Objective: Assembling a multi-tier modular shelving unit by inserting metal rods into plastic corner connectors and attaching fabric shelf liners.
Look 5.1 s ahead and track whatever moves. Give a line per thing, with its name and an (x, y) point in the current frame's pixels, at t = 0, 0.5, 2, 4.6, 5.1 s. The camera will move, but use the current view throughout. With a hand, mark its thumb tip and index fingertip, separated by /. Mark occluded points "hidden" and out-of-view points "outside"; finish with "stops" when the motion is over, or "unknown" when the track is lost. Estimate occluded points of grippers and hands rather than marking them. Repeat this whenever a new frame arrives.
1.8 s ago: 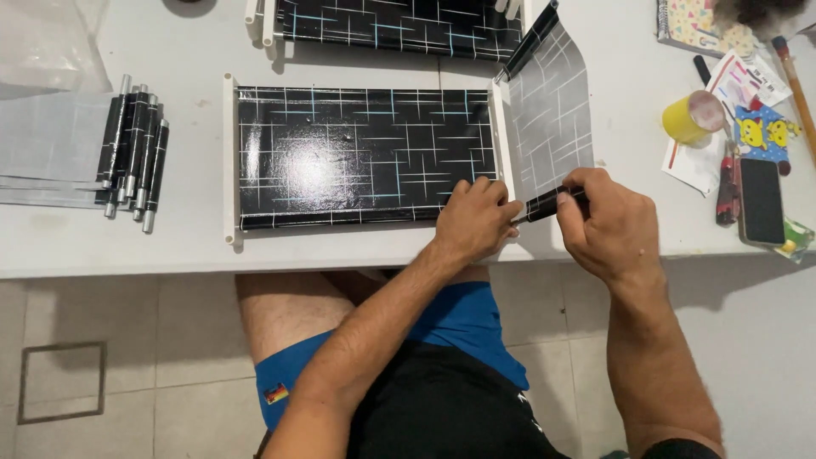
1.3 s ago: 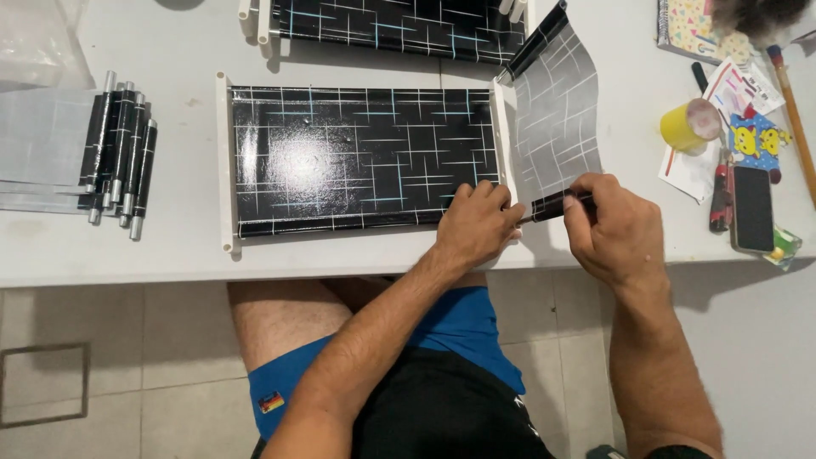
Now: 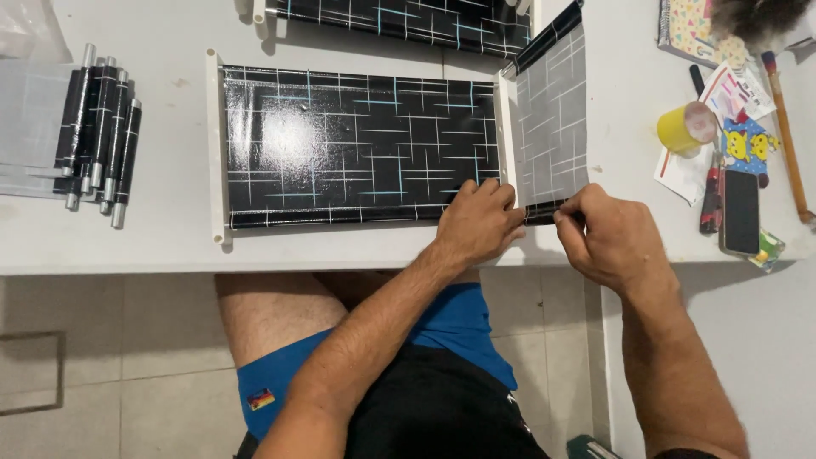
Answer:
black patterned shelf with white end bars: (362, 148) (362, 150) (375, 140) (411, 144) (424, 152)
grey fabric panel with two black rods: (552, 120) (545, 111) (547, 125) (531, 168) (531, 168)
left hand: (522, 232)/(518, 213) (520, 229)/(508, 217) (519, 232)/(519, 215) (257, 189)/(241, 180) (106, 133)/(67, 115)
right hand: (564, 214)/(574, 206) (513, 172)/(585, 85) (536, 7)/(563, 40) unknown

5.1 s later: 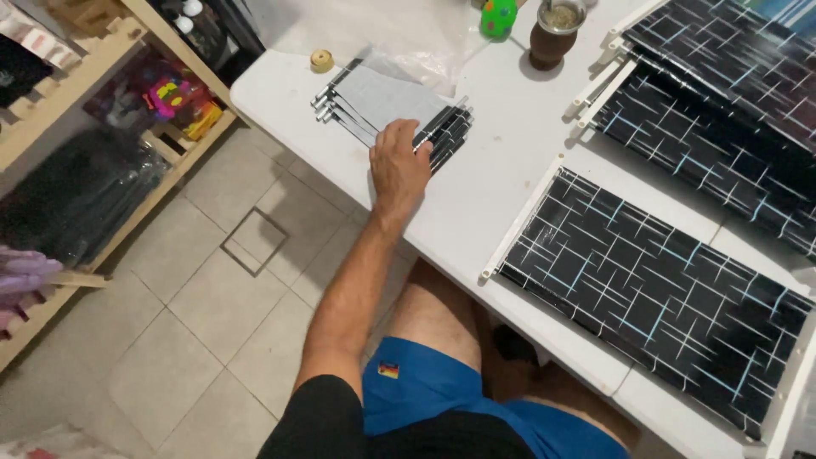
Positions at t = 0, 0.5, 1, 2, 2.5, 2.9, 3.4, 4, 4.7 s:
grey fabric panel with two black rods: (389, 105) (394, 113) (529, 260) (537, 272) (599, 201) (598, 197) (594, 194) (583, 200) (532, 204)
left hand: (433, 158)/(424, 139) (419, 147)/(419, 125) (533, 320)/(537, 287) (472, 220)/(476, 207) (574, 123)/(585, 118) (578, 125)/(578, 125) (575, 130)/(582, 130) (575, 135)/(579, 139) (494, 290)/(492, 258)

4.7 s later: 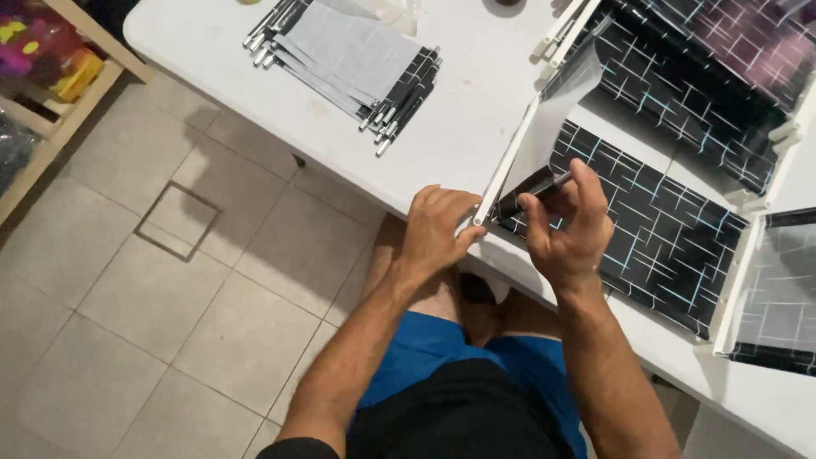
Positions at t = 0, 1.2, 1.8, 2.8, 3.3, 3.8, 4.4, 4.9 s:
grey fabric panel with two black rods: (542, 138) (572, 153) (569, 152) (571, 153) (570, 154) (570, 157) (567, 162) (562, 164)
left hand: (485, 235)/(482, 202) (542, 95)/(549, 95) (544, 91)/(552, 92) (545, 95)/(551, 97) (549, 92)/(548, 94) (549, 95)/(545, 98) (537, 105)/(541, 103) (539, 100)/(537, 102)
right hand: (531, 197)/(584, 160) (598, 213)/(650, 191) (594, 214)/(643, 192) stops

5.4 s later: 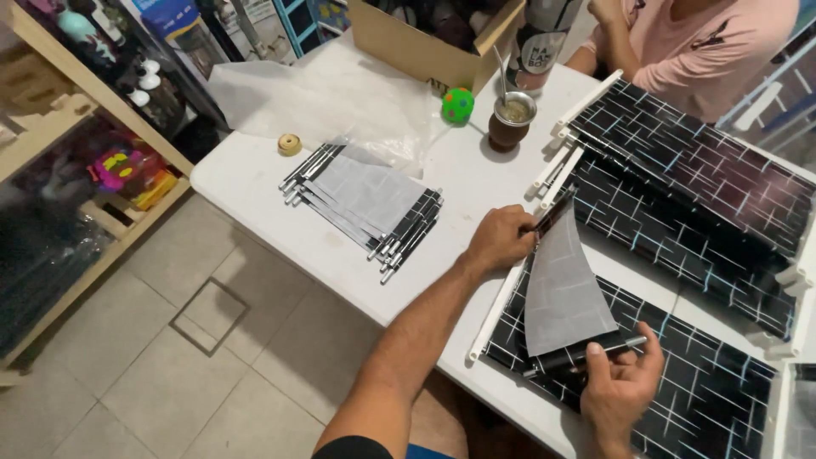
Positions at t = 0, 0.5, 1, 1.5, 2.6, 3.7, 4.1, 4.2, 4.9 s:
grey fabric panel with two black rods: (564, 291) (575, 286) (559, 288) (565, 294) (555, 301) (560, 287) (560, 273) (553, 265) (539, 264)
rolled yellow measuring tape: (289, 144) (289, 144) (296, 130) (562, 115) (688, 99) (688, 99) (688, 99) (688, 99) hidden
left hand: (533, 232)/(533, 240) (396, 144)/(400, 136) (297, 134)/(289, 137) (547, 121)/(534, 122) (535, 232)/(551, 230) (534, 233)/(539, 231) (535, 226)/(535, 232) stops
right hand: (596, 344)/(642, 324) (600, 335)/(653, 324) (592, 342)/(641, 322) (596, 345)/(641, 326) (588, 352)/(638, 331) (594, 333)/(651, 317) (548, 219)/(542, 202) (537, 227)/(533, 212) (546, 221)/(551, 228)

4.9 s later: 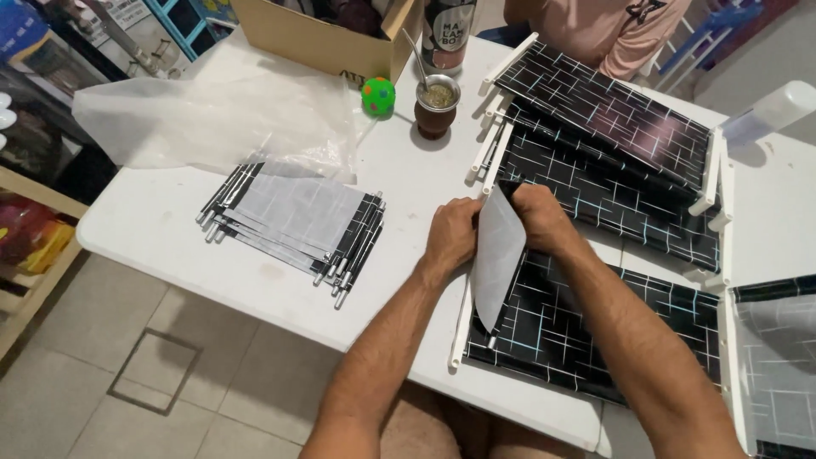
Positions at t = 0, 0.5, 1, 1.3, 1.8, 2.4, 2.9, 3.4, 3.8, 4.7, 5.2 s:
grey fabric panel with two black rods: (498, 255) (510, 223) (518, 161) (546, 259) (608, 331) (561, 268) (480, 281) (458, 300) (463, 308) (484, 252) (487, 248)
left hand: (485, 215)/(486, 219) (489, 216)/(485, 224) (471, 216)/(472, 207) (464, 249)/(480, 241) (607, 313)/(623, 246) (515, 216)/(516, 199) (457, 303)/(454, 270) (397, 331)/(382, 271) (395, 337)/(378, 280) (465, 320)/(439, 274) (473, 321)/(451, 274)
right hand: (496, 210)/(502, 216) (499, 193)/(507, 198) (562, 179)/(550, 178) (546, 251)/(541, 226) (615, 325)/(564, 310) (618, 330)/(609, 307) (529, 270)/(545, 248) (515, 280)/(502, 212) (524, 295)/(498, 227) (519, 198)/(517, 161) (519, 169)/(517, 171)

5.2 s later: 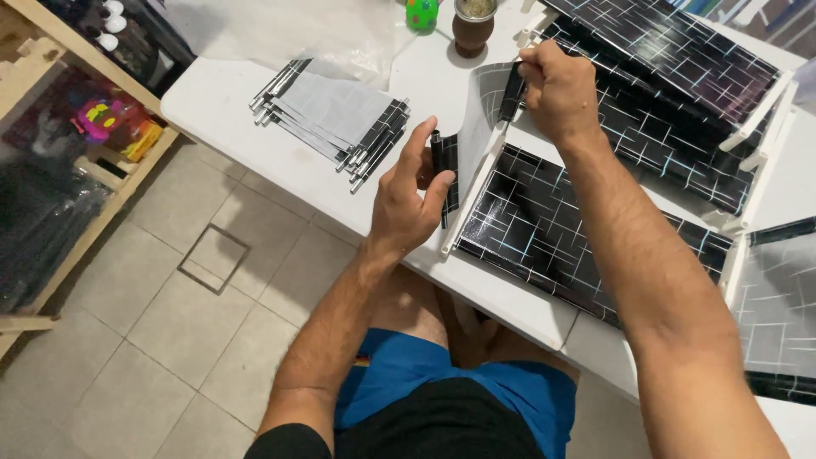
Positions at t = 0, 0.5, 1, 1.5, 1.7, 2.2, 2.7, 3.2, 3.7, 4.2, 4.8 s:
black patterned shelf with white end bars: (595, 242) (595, 242) (595, 242) (593, 234) (593, 237) (592, 233) (597, 231) (597, 242) (589, 238) (592, 240) (578, 247)
grey fabric panel with two black rods: (478, 125) (484, 130) (481, 161) (476, 154) (477, 157) (473, 161) (478, 153) (488, 148) (482, 157) (487, 160) (457, 177)
left hand: (448, 176)/(430, 122) (453, 188)/(444, 149) (446, 247)/(448, 216) (447, 253)/(451, 239) (447, 253)/(449, 240) (449, 253)/(446, 242) (448, 247)/(443, 242) (447, 249)/(442, 241) (453, 242)/(445, 226) (452, 240)/(443, 234) (430, 225)/(425, 222)
right hand: (527, 62)/(525, 63) (517, 85)/(522, 51) (459, 213)/(459, 207) (456, 216)/(456, 210) (455, 217)/(456, 213) (448, 222)/(457, 223) (445, 232)/(451, 237) (450, 226)/(435, 209) (535, 109)/(543, 70) (504, 116)/(498, 111) (596, 367)/(600, 369)

